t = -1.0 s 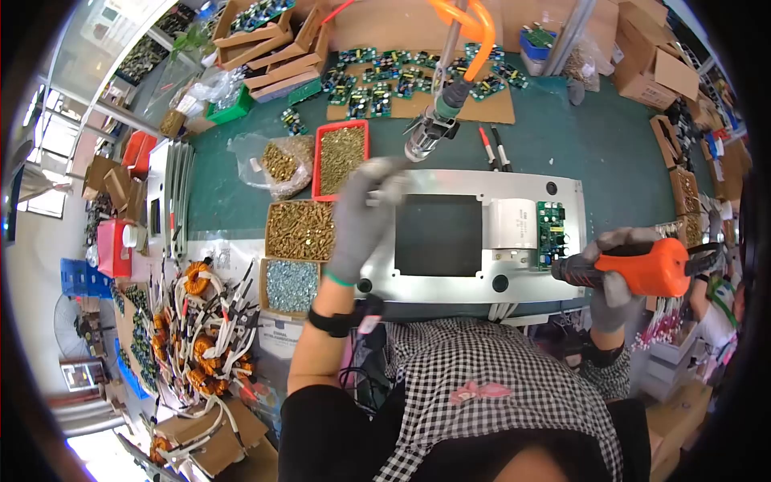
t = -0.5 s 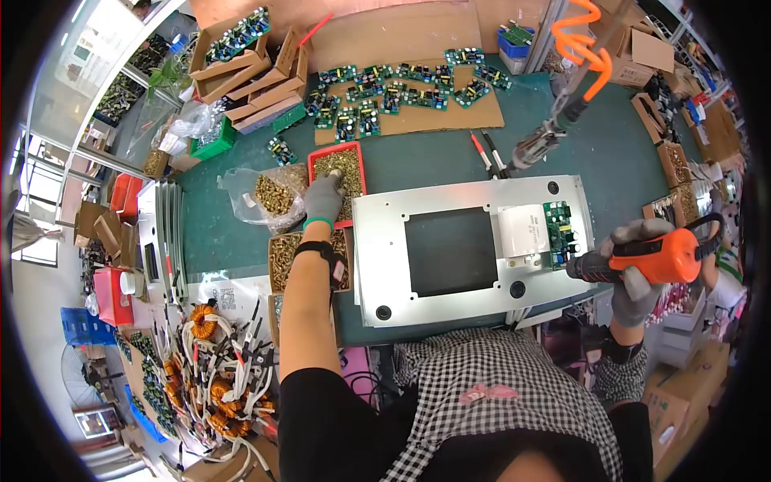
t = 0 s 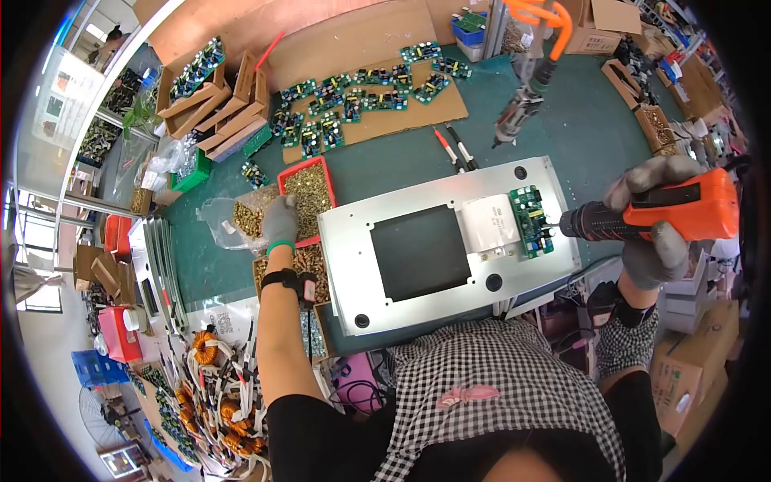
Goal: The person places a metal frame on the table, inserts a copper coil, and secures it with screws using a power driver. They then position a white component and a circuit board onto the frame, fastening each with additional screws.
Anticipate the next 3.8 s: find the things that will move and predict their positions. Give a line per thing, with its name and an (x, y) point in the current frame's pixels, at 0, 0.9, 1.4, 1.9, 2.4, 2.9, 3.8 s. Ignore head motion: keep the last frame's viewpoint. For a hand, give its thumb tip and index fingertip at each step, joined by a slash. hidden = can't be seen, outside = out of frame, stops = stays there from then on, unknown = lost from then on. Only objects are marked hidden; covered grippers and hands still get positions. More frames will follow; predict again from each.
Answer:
orange and black power driver: (669, 212) (703, 241) (703, 240) (699, 241) (698, 243) (675, 227) (651, 240)
left hand: (297, 198)/(290, 201) (527, 265)/(521, 253) (527, 262)/(522, 251) (526, 263)/(526, 251) (529, 265)/(525, 254) (512, 251)/(511, 244) (534, 267)/(538, 268)
right hand: (662, 235)/(669, 154) (713, 284)/(724, 201) (700, 279)/(718, 200) (701, 274)/(716, 199) (690, 275)/(707, 205) (660, 235)/(667, 194) (612, 244)/(632, 210)

